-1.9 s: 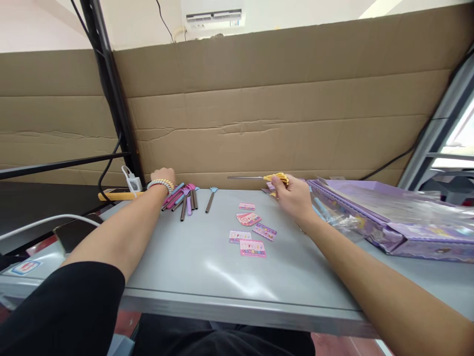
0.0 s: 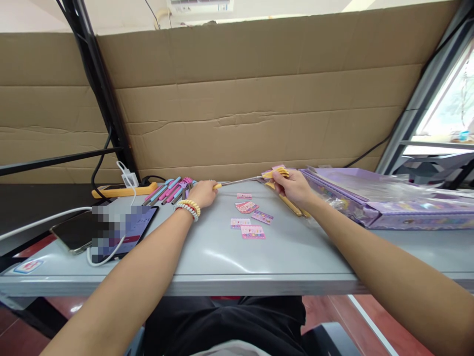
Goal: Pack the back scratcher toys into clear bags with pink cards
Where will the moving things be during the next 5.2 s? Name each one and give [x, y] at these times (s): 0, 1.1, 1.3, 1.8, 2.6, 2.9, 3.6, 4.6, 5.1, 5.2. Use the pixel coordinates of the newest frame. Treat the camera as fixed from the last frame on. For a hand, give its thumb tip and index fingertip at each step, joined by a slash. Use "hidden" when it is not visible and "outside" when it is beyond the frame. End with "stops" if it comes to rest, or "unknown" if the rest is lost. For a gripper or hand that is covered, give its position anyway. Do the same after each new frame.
yellow hand-shaped back scratcher with metal rod: [258, 177] [260, 182] [261, 183] [262, 182] [262, 182] [262, 183] [259, 182] [256, 188] stops
left hand: [216, 191]/[217, 192] [225, 190]/[222, 194] [226, 191]/[221, 197] [226, 190]/[222, 194] [226, 189]/[223, 194] [229, 194]/[219, 200] [219, 192]/[213, 198] stops
right hand: [270, 170]/[274, 185] [273, 175]/[280, 193] [274, 175]/[279, 191] [272, 177]/[283, 194] [273, 178]/[283, 195] [274, 176]/[283, 195] [268, 179]/[276, 189] [264, 189]/[275, 197] stops

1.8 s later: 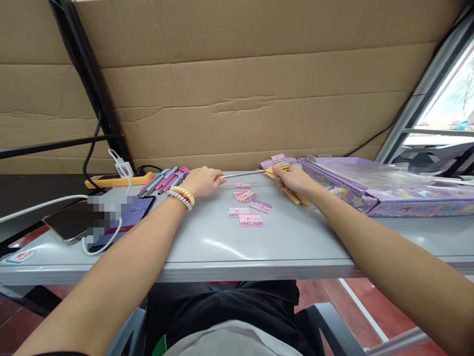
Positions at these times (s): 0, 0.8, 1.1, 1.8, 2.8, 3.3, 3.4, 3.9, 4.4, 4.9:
yellow hand-shaped back scratcher with metal rod: [260, 171] [260, 171] [260, 173] [257, 171] [254, 177] stops
left hand: [224, 180]/[220, 184] [224, 179]/[220, 184] [226, 184]/[216, 189] [216, 181]/[210, 188] stops
right hand: [271, 166]/[281, 184] [271, 167]/[281, 184] [272, 165]/[281, 184] [267, 168]/[275, 178] [262, 178]/[273, 186] [261, 178]/[275, 187] [261, 179]/[274, 188] [261, 176]/[270, 184] [260, 179]/[272, 188] [260, 174]/[272, 185]

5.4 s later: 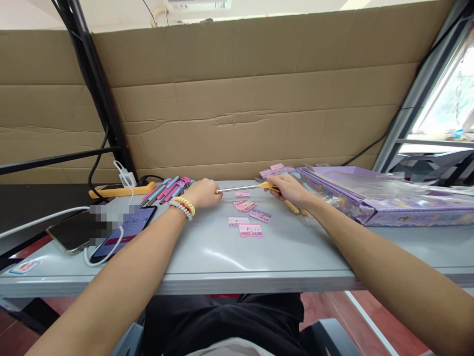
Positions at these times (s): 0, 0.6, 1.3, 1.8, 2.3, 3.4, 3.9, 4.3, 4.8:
yellow handle sleeve: [218, 191] [219, 192] [219, 192] [219, 193] [219, 193] [215, 191] [208, 183] [205, 185] [206, 188]
left hand: [220, 194]/[212, 200] [221, 195]/[213, 202] [220, 195]/[212, 201] [221, 195]/[213, 202] [221, 196]/[213, 201] [219, 195]/[211, 199] [211, 186]/[201, 192] [208, 187]/[199, 192] [207, 193]/[202, 194]
right hand: [265, 178]/[268, 193] [269, 180]/[278, 191] [264, 181]/[265, 195] [261, 190]/[261, 193] [261, 195]/[259, 197] [258, 193]/[256, 194] [256, 192]/[255, 193] [258, 196]/[251, 187] [252, 195]/[259, 203]

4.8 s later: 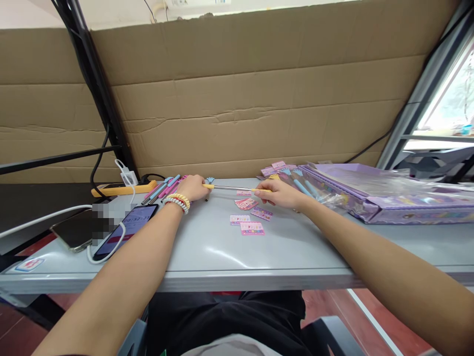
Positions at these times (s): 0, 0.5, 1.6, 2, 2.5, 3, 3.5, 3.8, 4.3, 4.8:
yellow handle sleeve: [207, 186] [210, 187] [209, 183] [209, 178] [214, 180] [227, 182] [232, 185] [231, 186] [221, 186] [228, 183]
left hand: [208, 192]/[203, 193] [211, 192]/[206, 194] [211, 185]/[206, 185] [210, 180]/[205, 179] [209, 183]/[207, 183] [219, 185]/[215, 184] [225, 187]/[219, 187] [224, 188]/[220, 189] [221, 188]/[217, 190] [221, 185]/[216, 184]
right hand: [253, 193]/[261, 201] [254, 193]/[261, 202] [256, 199]/[263, 203] [256, 197]/[265, 202] [258, 191]/[250, 189] [254, 192]/[242, 185] [256, 193]/[242, 185] [256, 195]/[242, 187] stops

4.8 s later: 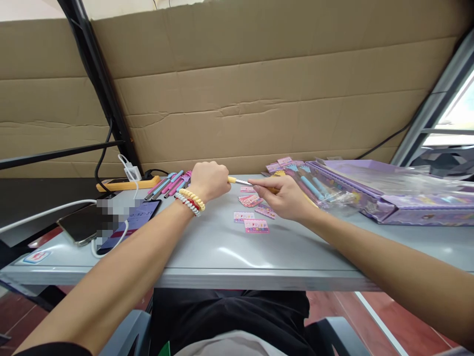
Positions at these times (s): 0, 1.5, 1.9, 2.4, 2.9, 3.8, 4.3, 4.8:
yellow hand-shaped back scratcher with metal rod: [252, 184] [294, 180] [285, 192] [273, 227] [258, 224] stops
yellow handle sleeve: [231, 179] [243, 185] [246, 180] [240, 190] [236, 199] stops
left hand: [224, 181]/[219, 180] [243, 190]/[237, 191] [228, 190]/[231, 177] [256, 199]/[266, 191] outside outside [173, 303]/[166, 311] [219, 299]/[227, 295]
right hand: [254, 188]/[244, 186] [259, 183]/[248, 182] [256, 190]/[249, 185] [260, 205]/[246, 202] outside [326, 351]/[310, 350] unknown

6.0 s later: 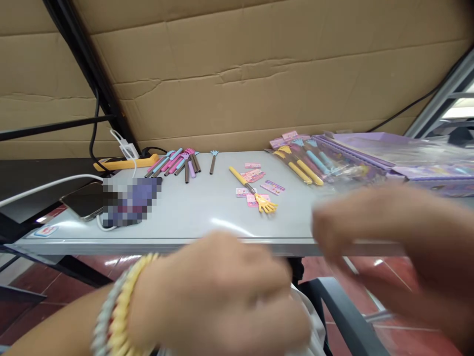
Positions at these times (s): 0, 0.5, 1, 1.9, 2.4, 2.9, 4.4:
left hand: [267, 284]/[265, 286] [187, 311]/[182, 311] [181, 278]/[166, 287] [175, 268]/[172, 274] [181, 281]/[172, 284] [218, 295]/[227, 282] [178, 317]/[177, 317]

